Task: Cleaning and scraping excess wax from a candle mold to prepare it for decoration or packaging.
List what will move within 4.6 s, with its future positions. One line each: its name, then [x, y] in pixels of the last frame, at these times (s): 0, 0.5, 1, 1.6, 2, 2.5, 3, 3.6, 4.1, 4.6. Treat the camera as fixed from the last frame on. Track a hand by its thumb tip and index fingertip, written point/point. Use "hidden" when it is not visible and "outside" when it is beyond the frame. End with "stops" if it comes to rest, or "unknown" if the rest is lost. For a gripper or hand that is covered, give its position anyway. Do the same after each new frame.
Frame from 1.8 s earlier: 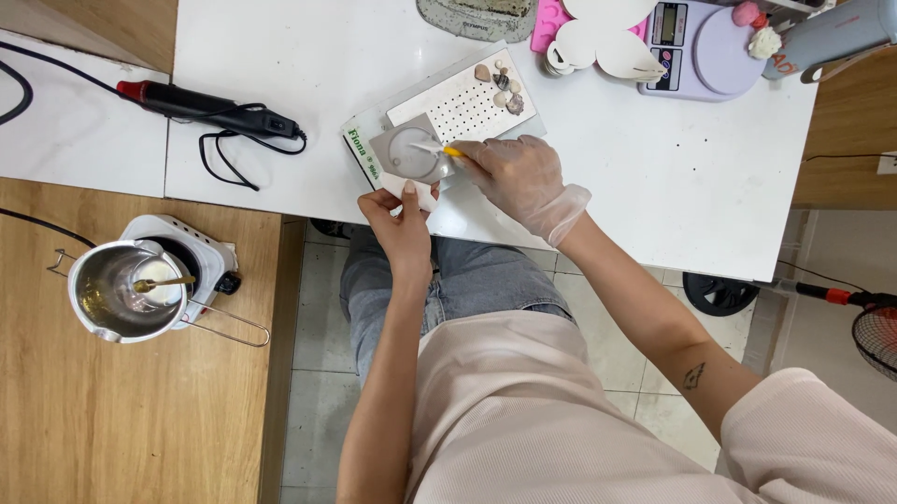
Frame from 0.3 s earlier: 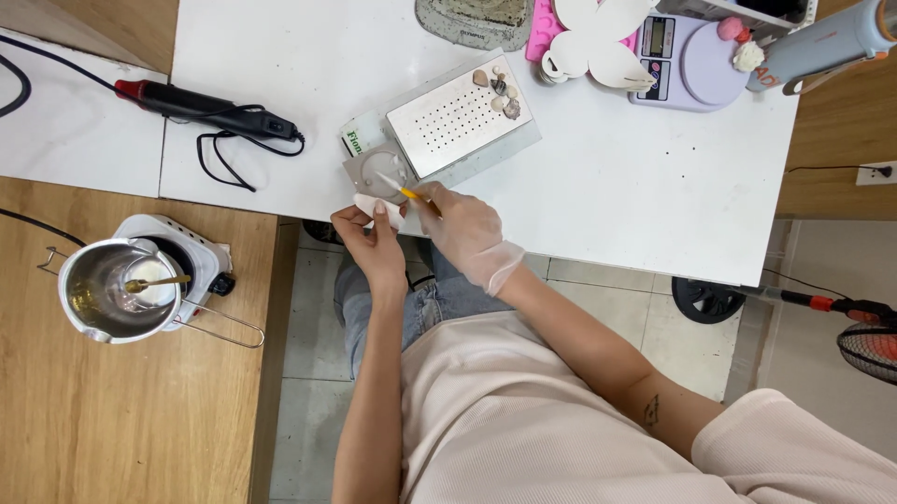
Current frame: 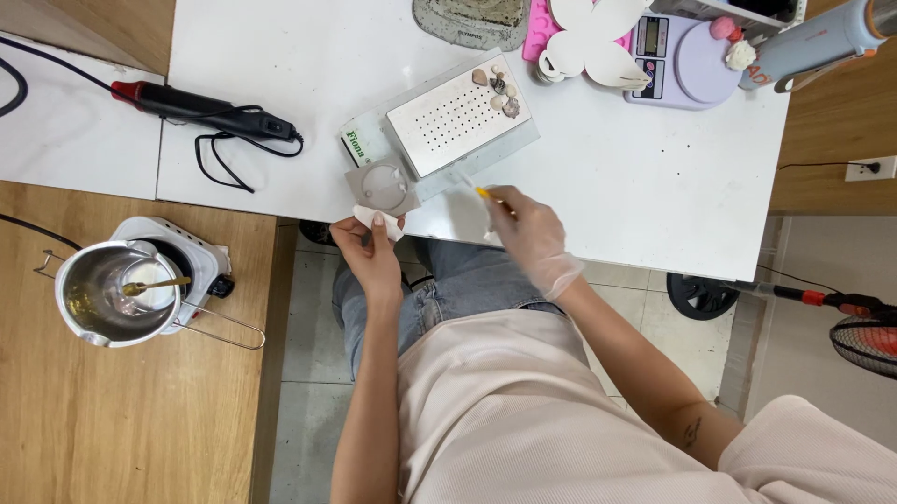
gray square mold with round cavity: [383, 188] [384, 191] [398, 158] [416, 127] [415, 126] [417, 122] stops
yellow-handled scraper knife: [476, 189] [459, 194] [478, 175] [462, 156] [460, 157] [453, 159] [450, 159] [440, 166] [453, 150] [451, 154]
white tissue: [376, 220] [375, 225] [389, 195] [382, 148] [398, 170] [400, 161] stops
left hand: [378, 216]/[365, 218] [378, 220]/[366, 221] [387, 193]/[374, 197] [383, 150]/[375, 145] [397, 168]/[400, 167] [399, 158]/[398, 161] [400, 153]/[400, 158] [400, 153]/[400, 161] [401, 154]/[401, 156] [404, 149]/[404, 154]
right hand: [487, 202]/[487, 191] [473, 204]/[476, 200] [490, 190]/[486, 178] [473, 164]/[470, 157] [467, 163]/[467, 159] [461, 168]/[463, 160] [456, 166]/[460, 160] [445, 172]/[450, 167] [457, 159]/[462, 154] [455, 160]/[465, 160]

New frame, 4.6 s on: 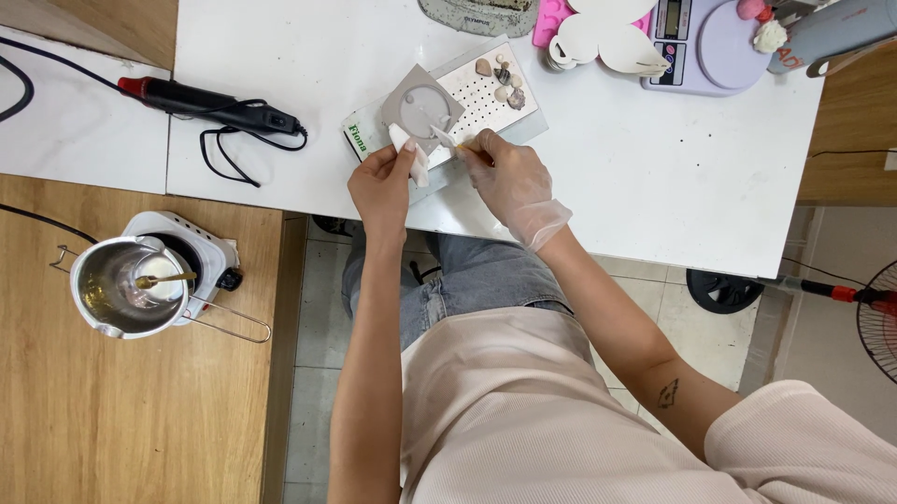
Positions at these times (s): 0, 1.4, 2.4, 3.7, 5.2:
gray square mold with round cavity: [422, 108] [423, 105] [419, 108] [423, 111] [350, 139]
yellow-handled scraper knife: [457, 148] [443, 157] [451, 118] [457, 118] [414, 139]
white tissue: [409, 153] [411, 151] [402, 157] [389, 126] [324, 165]
left hand: [409, 142]/[409, 146] [409, 143]/[408, 144] [390, 151]/[404, 152] [393, 120]/[389, 125] [328, 160]/[341, 173]
right hand: [461, 154]/[472, 154] [446, 161]/[451, 166] [457, 134]/[458, 127] [464, 131]/[470, 122] [436, 158]/[432, 139]

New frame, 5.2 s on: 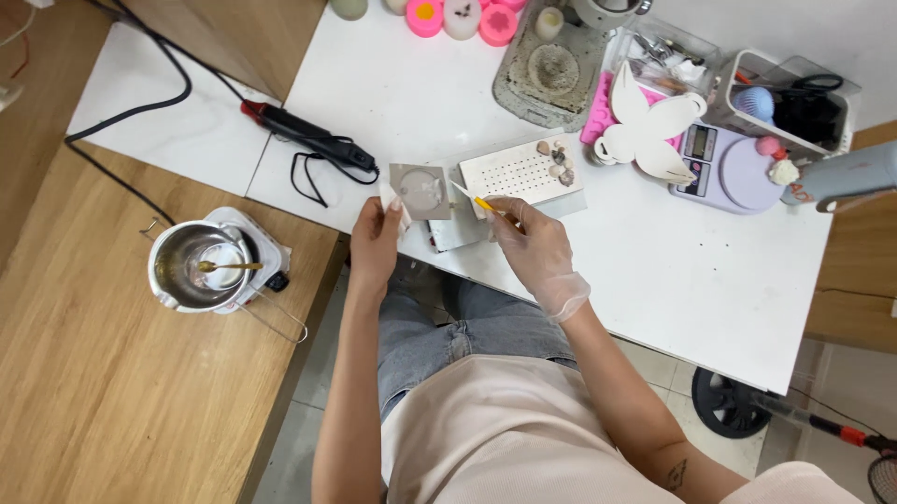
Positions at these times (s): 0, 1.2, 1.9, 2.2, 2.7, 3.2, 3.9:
gray square mold with round cavity: [421, 190] [242, 287] [234, 282] [233, 282] [226, 285] stops
yellow-handled scraper knife: [478, 200] [245, 225] [235, 223] [233, 226] [211, 229] [197, 226] [196, 226]
white tissue: [394, 206] [226, 322] [211, 317] [211, 317] [200, 321] [221, 321] [227, 319]
left hand: [399, 202]/[405, 215] [221, 317]/[230, 318] [205, 320]/[204, 298] [206, 317]/[205, 295] [192, 320]/[194, 292] [212, 323]/[220, 290] [215, 322]/[219, 291]
right hand: [493, 219]/[491, 203] [251, 240]/[267, 231] [243, 246]/[263, 252] [239, 248]/[263, 255] [222, 245]/[236, 253] [214, 247]/[225, 262] [216, 247]/[225, 264]

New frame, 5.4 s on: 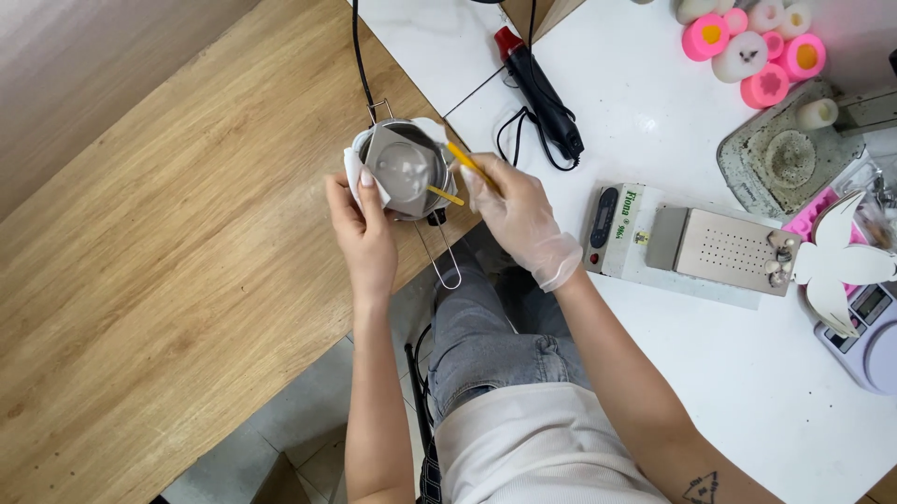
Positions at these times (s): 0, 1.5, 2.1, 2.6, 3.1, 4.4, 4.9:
gray square mold with round cavity: [399, 171] [413, 143] [407, 144] [470, 178] [577, 223] [654, 315] [623, 267]
yellow-handled scraper knife: [455, 151] [438, 168] [429, 177] [533, 143] [636, 186] [716, 235] [658, 184]
white tissue: [360, 176] [397, 149] [392, 149] [421, 178] [531, 206] [598, 215] [576, 238]
left hand: [362, 178]/[370, 189] [384, 169]/[386, 145] [378, 171]/[381, 138] [418, 174]/[426, 180] [536, 208]/[534, 221] [599, 172]/[610, 204] [609, 237]/[600, 239]
right hand: [466, 169]/[457, 168] [453, 178]/[457, 181] [443, 187]/[450, 189] [531, 170]/[523, 171] [625, 210]/[609, 220] [718, 267]/[685, 277] [677, 220]/[646, 220]

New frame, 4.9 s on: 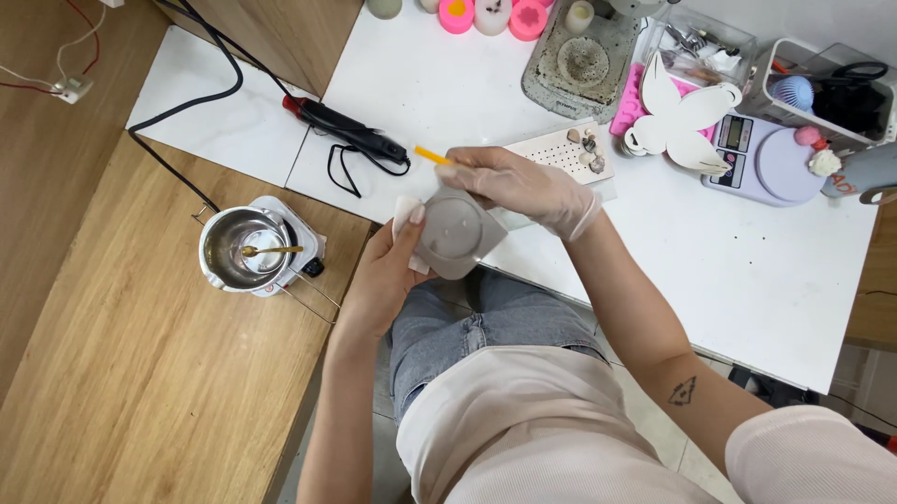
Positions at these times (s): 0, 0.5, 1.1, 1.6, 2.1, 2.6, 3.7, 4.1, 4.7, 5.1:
gray square mold with round cavity: [454, 230] [449, 216] [469, 232] [467, 229] [466, 224] [468, 227] [475, 234] [479, 236] [477, 239] [477, 231]
yellow-handled scraper knife: [425, 154] [479, 148] [465, 154] [456, 153] [461, 146] [465, 148] [468, 159] [472, 158] [464, 168] [469, 155]
white tissue: [408, 228] [418, 246] [421, 226] [430, 223] [420, 217] [423, 224] [420, 229] [437, 242] [437, 241] [438, 235]
left hand: [422, 215]/[439, 216] [398, 222]/[411, 209] [408, 206]/[424, 206] [421, 218]/[428, 210] [412, 218]/[414, 214] [408, 217]/[422, 223] [413, 226]/[420, 229] [426, 237]/[429, 212] [419, 235]/[420, 210] [417, 224]/[435, 211]
right hand: [449, 173]/[447, 184] [477, 178]/[473, 185] [477, 184]/[470, 188] [471, 182]/[465, 187] [476, 177]/[465, 179] [476, 179]/[468, 181] [482, 186]/[480, 196] [485, 187]/[482, 197] [480, 194]/[480, 207] [480, 183]/[477, 194]

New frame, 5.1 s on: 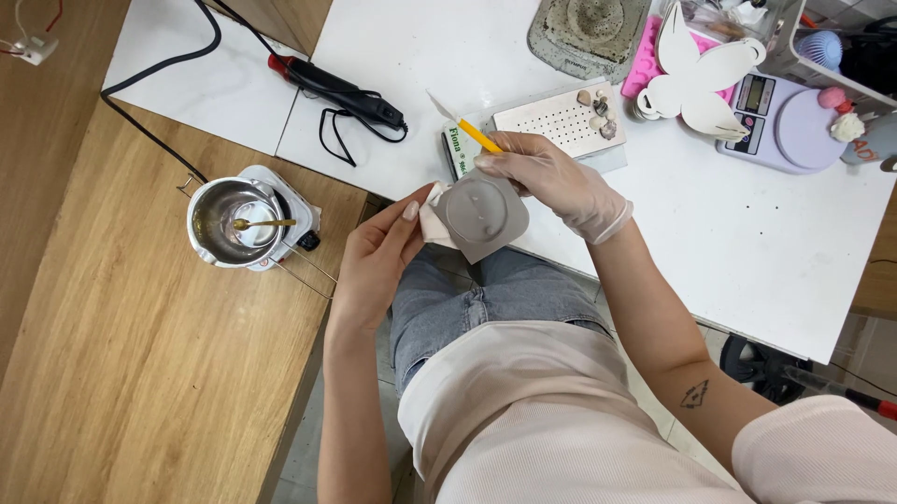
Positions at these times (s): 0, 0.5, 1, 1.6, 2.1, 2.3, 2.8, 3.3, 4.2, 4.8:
gray square mold with round cavity: [478, 213] [474, 210] [475, 210] [480, 203] [432, 175] [438, 186] [437, 193] [443, 192] [433, 201] [435, 199]
yellow-handled scraper knife: [468, 129] [466, 125] [469, 124] [460, 114] [496, 209] [491, 223] [477, 231] [477, 242] stops
white tissue: [436, 218] [427, 205] [419, 193] [430, 206] [382, 216] [384, 225] [387, 236] [401, 238] [397, 248] [406, 245]
left hand: [413, 208]/[432, 191] [419, 214]/[419, 195] [398, 197]/[407, 187] [430, 201]/[447, 200] [386, 213]/[402, 196] [388, 227]/[398, 210] [394, 238]/[393, 209] [411, 239]/[406, 211] [408, 248]/[403, 228] [412, 241]/[414, 235]
right hand: [481, 160]/[478, 171] [483, 157]/[473, 162] [484, 158]/[474, 162] [477, 150]/[468, 152] [530, 215]/[529, 194] [527, 231]/[528, 205] [508, 236]/[505, 208] [513, 257]/[507, 234] [510, 265]/[502, 240] [509, 266]/[503, 235]

